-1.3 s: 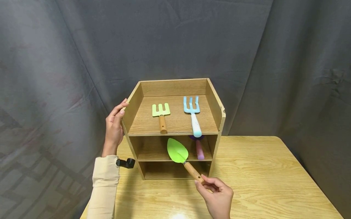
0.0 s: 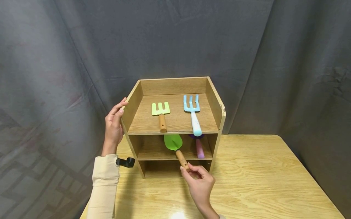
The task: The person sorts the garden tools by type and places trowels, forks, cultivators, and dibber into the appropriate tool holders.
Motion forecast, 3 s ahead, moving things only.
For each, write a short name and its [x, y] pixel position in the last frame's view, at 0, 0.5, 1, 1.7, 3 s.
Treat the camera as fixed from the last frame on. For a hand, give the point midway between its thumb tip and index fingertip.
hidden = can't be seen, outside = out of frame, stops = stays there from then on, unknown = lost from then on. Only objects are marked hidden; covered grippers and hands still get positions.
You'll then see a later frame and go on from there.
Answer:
right hand: [186, 170] [183, 168] [180, 165] [177, 159] unknown

